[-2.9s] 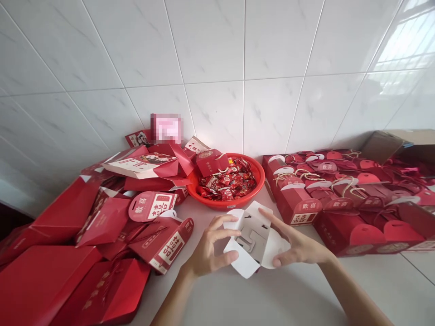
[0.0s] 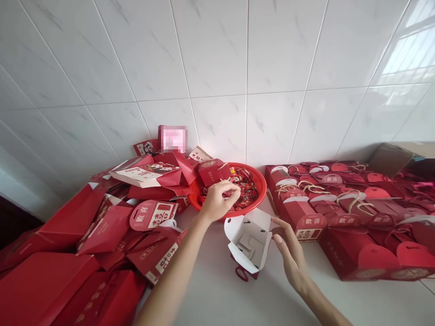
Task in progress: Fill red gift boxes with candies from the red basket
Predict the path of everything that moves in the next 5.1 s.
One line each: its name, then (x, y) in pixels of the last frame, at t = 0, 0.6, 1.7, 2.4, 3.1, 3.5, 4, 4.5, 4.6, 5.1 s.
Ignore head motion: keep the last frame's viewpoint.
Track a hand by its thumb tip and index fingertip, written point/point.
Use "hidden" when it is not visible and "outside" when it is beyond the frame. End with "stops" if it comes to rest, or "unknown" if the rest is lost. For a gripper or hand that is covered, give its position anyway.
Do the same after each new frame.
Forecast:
handful of red wrapped candies: hidden hidden (243, 177) (268, 175) (267, 176) (265, 176) (263, 177) (252, 182) (256, 181) (261, 181)
left hand: (238, 192)/(242, 195) (252, 189)/(254, 188) (247, 182)/(248, 182) (240, 211)/(247, 207) (237, 211)/(242, 208) (239, 212)/(241, 207) (246, 184)/(244, 177) (248, 173)/(245, 170) (249, 172)/(246, 172) (250, 177)/(242, 179)
right hand: (276, 233)/(271, 221) (279, 234)/(274, 219) (245, 175)/(248, 180) (270, 164)/(272, 170) (268, 163)/(269, 170) (266, 164)/(267, 171) (264, 166)/(265, 171) (252, 173)/(253, 175) (255, 172)/(256, 175) (256, 170)/(262, 174)

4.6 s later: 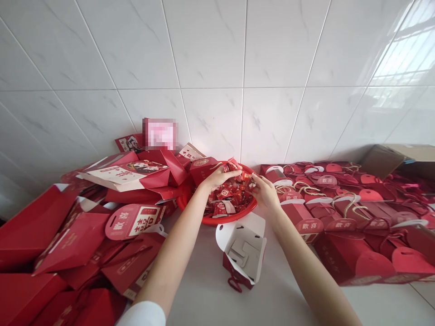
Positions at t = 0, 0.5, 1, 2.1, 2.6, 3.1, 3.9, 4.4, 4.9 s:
left hand: (244, 173)/(241, 174) (245, 179)/(237, 180) (242, 180)/(243, 170) (236, 213)/(249, 199) (240, 211)/(243, 207) (241, 183)/(241, 177) (239, 181)/(239, 169) (241, 181)/(241, 171) (234, 188)/(236, 184)

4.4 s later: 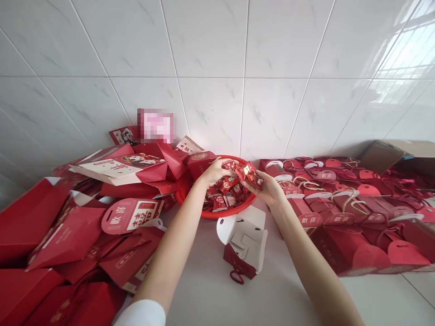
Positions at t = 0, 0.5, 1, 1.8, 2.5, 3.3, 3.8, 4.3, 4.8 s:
left hand: (241, 175)/(241, 165) (233, 183)/(235, 179) (234, 205)/(234, 194) (231, 181)/(234, 176) (224, 178)/(233, 175) (226, 211)/(234, 204) (227, 191)/(234, 184) (231, 183)/(233, 176) (235, 200)/(240, 192)

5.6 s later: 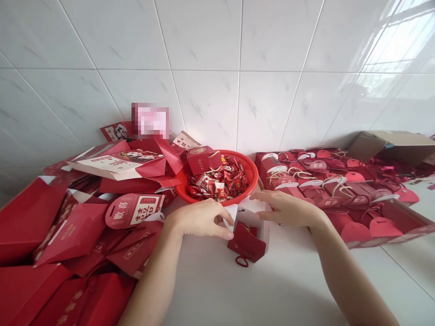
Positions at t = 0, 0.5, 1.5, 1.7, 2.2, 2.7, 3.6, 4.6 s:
red gift box with red cord handle: (248, 236) (245, 261) (247, 234) (251, 234) (251, 232) (255, 233) (255, 231) (253, 229)
left hand: (231, 237)/(233, 230) (238, 254)/(240, 232) (248, 230)/(242, 225) (250, 229)/(255, 217) (258, 239)/(252, 228) (255, 239)/(258, 217) (239, 228)/(254, 219) (279, 223)/(272, 185)
right hand: (255, 215)/(248, 203) (273, 277)/(259, 238) (257, 234)/(259, 231) (257, 228)/(259, 215) (264, 219)/(259, 210) (268, 212)/(271, 228) (259, 229)/(263, 227) (257, 210)/(262, 213)

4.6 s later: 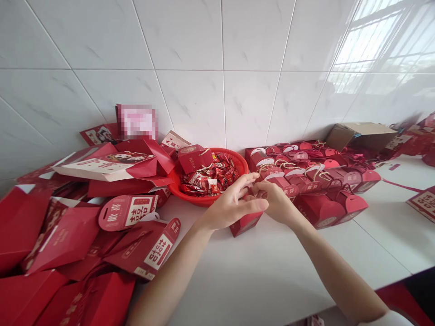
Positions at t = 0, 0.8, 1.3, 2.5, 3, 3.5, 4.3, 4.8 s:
red gift box with red cord handle: (245, 214) (256, 213) (257, 212) hidden hidden (372, 196) stops
red gift box with beige cord handle: (194, 159) (194, 159) (194, 159) (194, 159) (194, 159) (194, 159) (192, 159) (227, 198)
left hand: (266, 203)/(260, 174) (257, 225)/(254, 199) (259, 222)/(253, 202) (238, 182)/(235, 180) (239, 183)/(235, 181) (237, 186)/(237, 184) (239, 212)/(247, 207) (221, 178)/(226, 183)

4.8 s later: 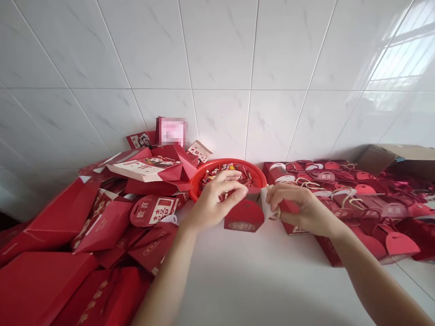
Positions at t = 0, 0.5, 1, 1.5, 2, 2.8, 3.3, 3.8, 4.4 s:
red gift box with beige cord handle: (246, 212) (251, 253) (250, 251) (250, 250) (251, 244) (244, 240) (238, 241) stops
left hand: (244, 192)/(247, 196) (256, 236)/(266, 246) (256, 232)/(248, 225) (236, 260)/(251, 229) (241, 257)/(247, 224) (229, 243)/(222, 227) (234, 216)/(231, 210) (236, 206)/(240, 194) (237, 182)/(238, 171)
right hand: (275, 211)/(276, 216) (290, 262)/(284, 266) (262, 243)/(268, 250) (269, 271)/(260, 233) (272, 260)/(264, 219) (259, 252)/(256, 207) (259, 213)/(254, 201) (242, 175)/(242, 175) (236, 183)/(235, 177)

